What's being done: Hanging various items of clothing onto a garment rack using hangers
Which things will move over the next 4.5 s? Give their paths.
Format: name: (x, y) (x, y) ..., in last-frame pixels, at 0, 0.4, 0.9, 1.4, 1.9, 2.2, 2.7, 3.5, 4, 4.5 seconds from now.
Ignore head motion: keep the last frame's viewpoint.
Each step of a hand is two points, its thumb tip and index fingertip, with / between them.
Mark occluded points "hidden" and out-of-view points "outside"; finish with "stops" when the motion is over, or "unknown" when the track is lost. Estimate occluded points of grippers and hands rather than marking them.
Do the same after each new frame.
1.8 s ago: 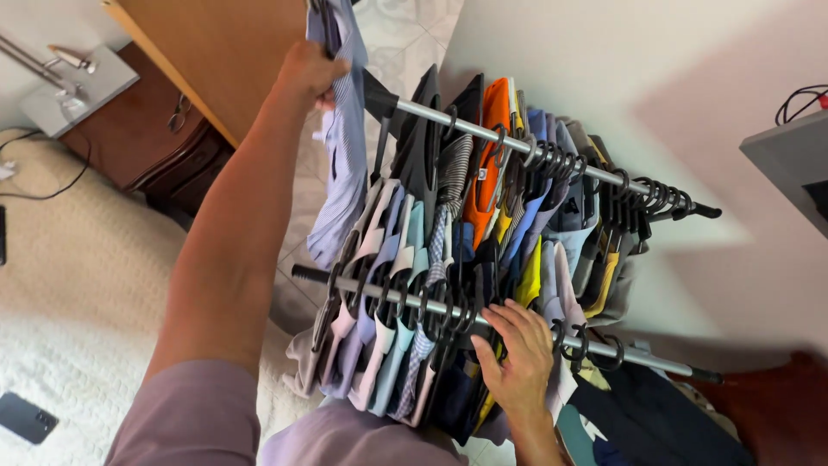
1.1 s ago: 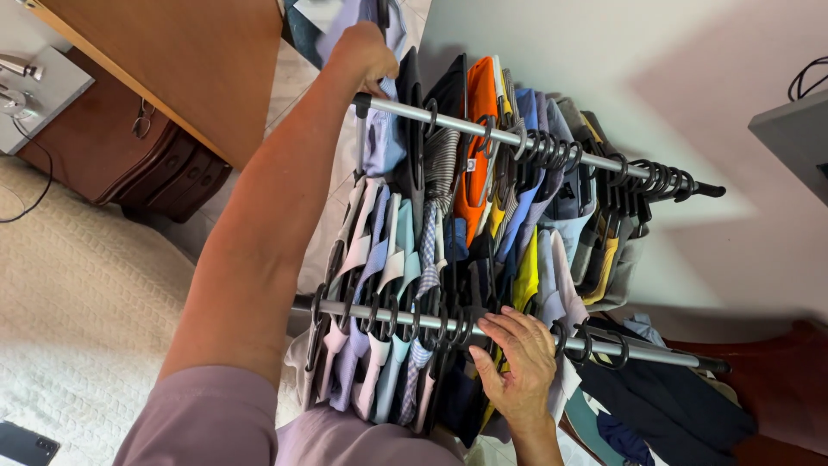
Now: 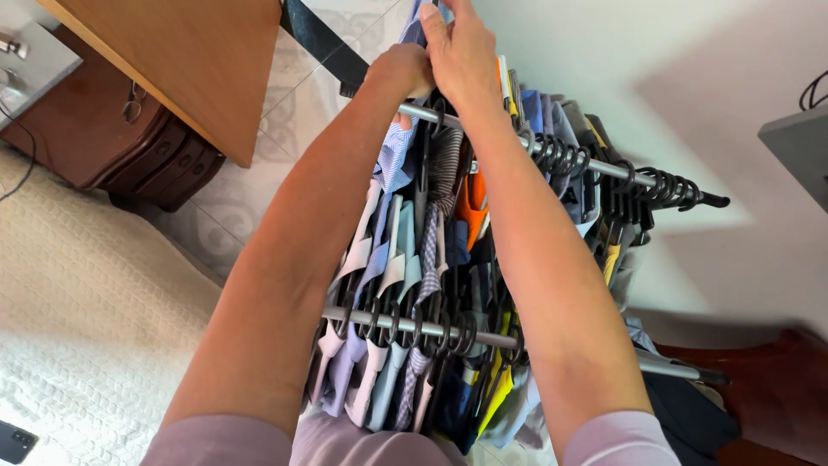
light blue striped shirt on a hanger: (404, 116) (400, 116) (400, 84) (402, 85) (400, 109) (392, 112) (391, 122) (393, 130) (393, 131) (393, 149)
left hand: (423, 80)/(425, 90) (413, 80)/(415, 87) (395, 233)/(380, 222) (381, 203)/(371, 183) (365, 209)/(366, 181) (365, 209)/(370, 173) (369, 211)/(372, 178) (359, 202)/(365, 185) (355, 198)/(365, 185) (357, 217)/(355, 197)
right hand: (428, 5)/outside (445, 11)/(464, 21) outside/(470, 30) (482, 6)/(480, 21) (439, 13)/(441, 27) (426, 41)/(422, 54) (418, 57)/(404, 62) (389, 90)/(403, 95) (420, 123)/(413, 79) (412, 116)/(421, 71)

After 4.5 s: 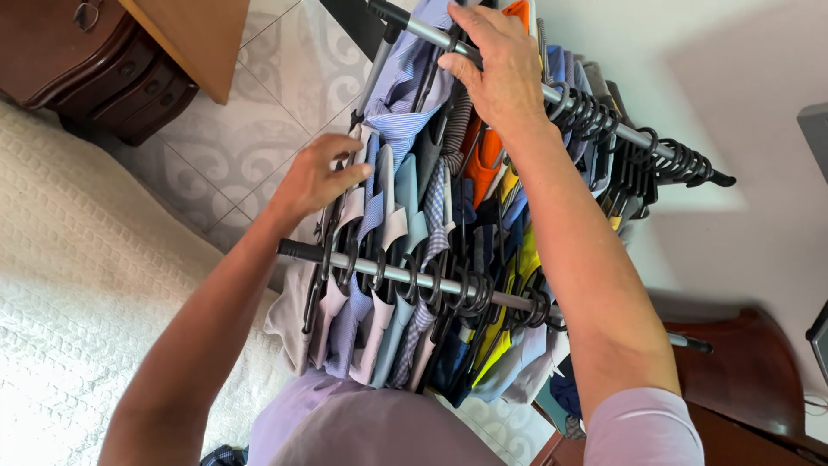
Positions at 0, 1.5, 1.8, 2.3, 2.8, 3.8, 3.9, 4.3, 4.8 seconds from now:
left hand: (367, 168)/(362, 147) (317, 391)/(313, 392) (315, 422)/(314, 422) (372, 451)/(374, 453) (405, 435)/(405, 431) outside/(411, 460) outside outside outside
right hand: (440, 57)/(455, 4) (602, 344)/(619, 316) (601, 347)/(638, 312) (744, 374)/(738, 330) (674, 396)/(640, 380) outside outside outside outside

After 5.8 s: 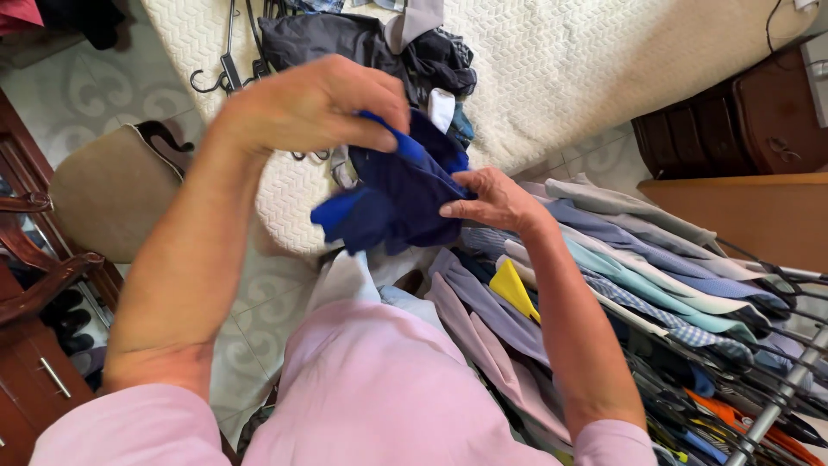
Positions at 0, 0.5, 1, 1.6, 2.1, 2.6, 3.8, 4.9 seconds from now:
blue shorts: (404, 188) (436, 183) (431, 157) (425, 152) (462, 147) (449, 188) (375, 199) (393, 189)
black plastic hanger: (232, 73) (232, 73) (232, 73) (232, 73) (232, 73) (232, 73) (232, 82) (398, 151)
left hand: (397, 150)/(402, 142) (376, 146)/(375, 149) (335, 64)/(320, 66) (312, 94)/(310, 75) (451, 152)/(446, 145) (445, 180)/(459, 124) (291, 139)/(278, 142) (320, 212)/(328, 202)
right hand: (438, 210)/(477, 198) (503, 216)/(513, 206) (545, 212)/(542, 198) (553, 209)/(582, 215) (502, 153)/(500, 168) (477, 169)/(488, 147) (427, 230)/(435, 219) (422, 164)/(438, 155)

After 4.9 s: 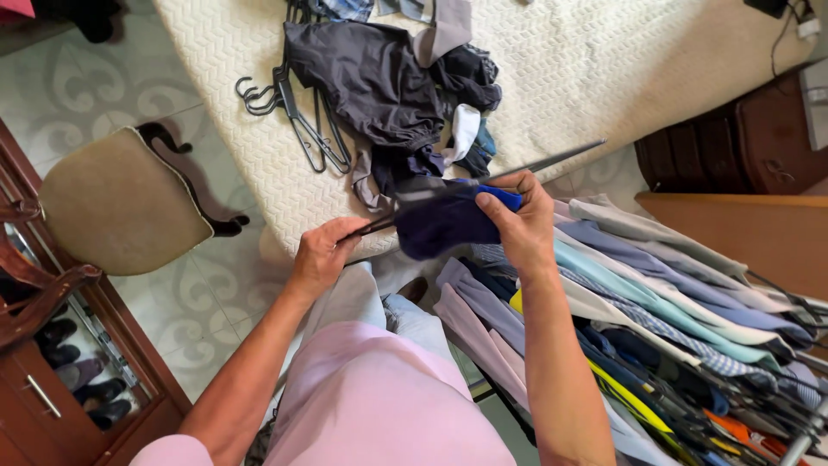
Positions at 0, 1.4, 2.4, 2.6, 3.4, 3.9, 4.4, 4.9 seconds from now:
blue shorts: (450, 220) (443, 249) (392, 247) (422, 266) (440, 256) (452, 240) (480, 218) (490, 233)
black plastic hanger: (466, 186) (489, 270) (496, 296) (502, 288) (502, 238) (533, 233) (603, 208) (609, 202)
left hand: (362, 236)/(371, 226) (440, 242)/(430, 235) (368, 217)/(354, 212) (404, 248)/(397, 221) (422, 281)/(422, 272) (437, 250)/(426, 240) (483, 225)/(474, 211) (475, 234)/(460, 228)
right hand: (478, 194)/(492, 184) (517, 220)/(489, 233) (524, 207)/(509, 238) (529, 198)/(514, 229) (537, 173)/(522, 192) (590, 167)/(555, 180) (540, 175)/(520, 179) (560, 176)/(538, 182)

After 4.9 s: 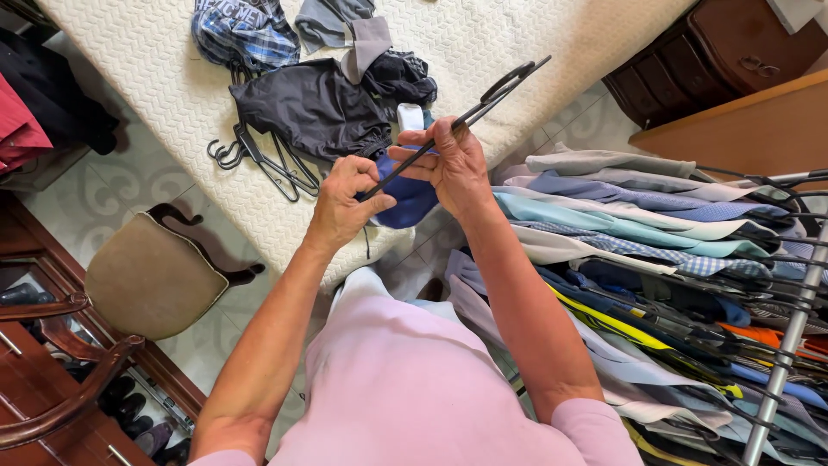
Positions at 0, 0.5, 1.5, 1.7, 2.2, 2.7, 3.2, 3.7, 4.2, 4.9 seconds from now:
blue shorts: (405, 192) (416, 189) (430, 208) (445, 216) (419, 196) (402, 196) (408, 209) (429, 259) (446, 282) (468, 273)
black plastic hanger: (461, 124) (478, 124) (518, 163) (508, 177) (512, 175) (510, 171) (496, 149) (473, 161) (469, 165) (471, 169)
black shorts: (313, 109) (313, 109) (313, 109) (313, 109) (313, 109) (311, 110) (350, 95) (352, 147) (384, 172) (409, 168)
left hand: (395, 197)/(383, 197) (378, 194)/(386, 174) (397, 219)/(412, 191) (402, 223)/(423, 194) (346, 198)/(349, 189) (365, 159)/(368, 159) (335, 76)/(336, 75) (305, 103)/(310, 109) (439, 195)/(446, 198) (463, 182)/(466, 188)
right hand: (442, 122)/(429, 134) (463, 120)/(451, 131) (493, 157)/(478, 169) (510, 164)/(495, 175) (507, 176)/(492, 184) (487, 189)/(471, 199) (470, 172)/(453, 182) (469, 189)/(451, 198) (475, 192)/(460, 224) (481, 196)/(474, 229)

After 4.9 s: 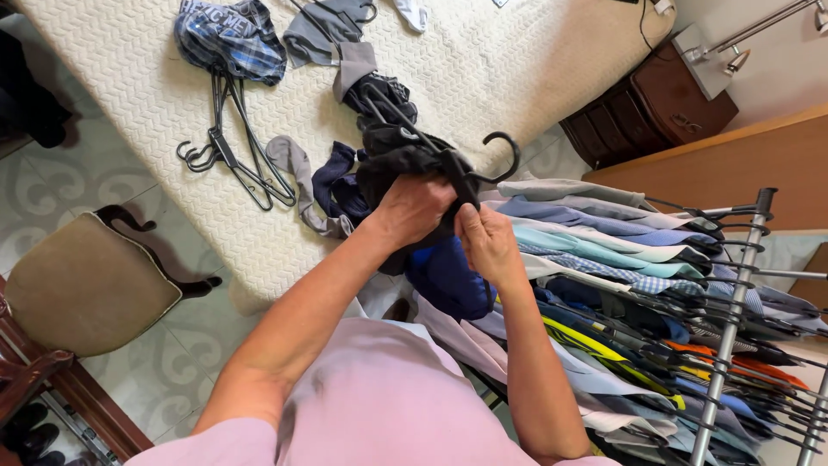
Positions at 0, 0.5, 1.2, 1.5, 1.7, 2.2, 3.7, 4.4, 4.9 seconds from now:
blue shorts: (450, 277) (459, 275) (468, 269) (478, 267) (484, 264) (500, 251) outside outside outside
black plastic hanger: (458, 179) (453, 182) (453, 187) (457, 196) (451, 202) (475, 196) (461, 450) outside outside
black shorts: (399, 175) (384, 172) (381, 203) (410, 214) (410, 222) (450, 224) (476, 398) outside outside
left hand: (447, 193)/(449, 200) (469, 175)/(464, 164) (334, 129)/(329, 155) (378, 200)/(373, 150) (343, 191)/(350, 174) (409, 208)/(425, 182) (438, 432)/(445, 416) outside outside
right hand: (466, 204)/(458, 236) (467, 205)/(459, 236) (466, 210)/(465, 239) (475, 213)/(475, 240) (475, 219)/(477, 243) (504, 213)/(502, 232) outside/(480, 452) outside outside

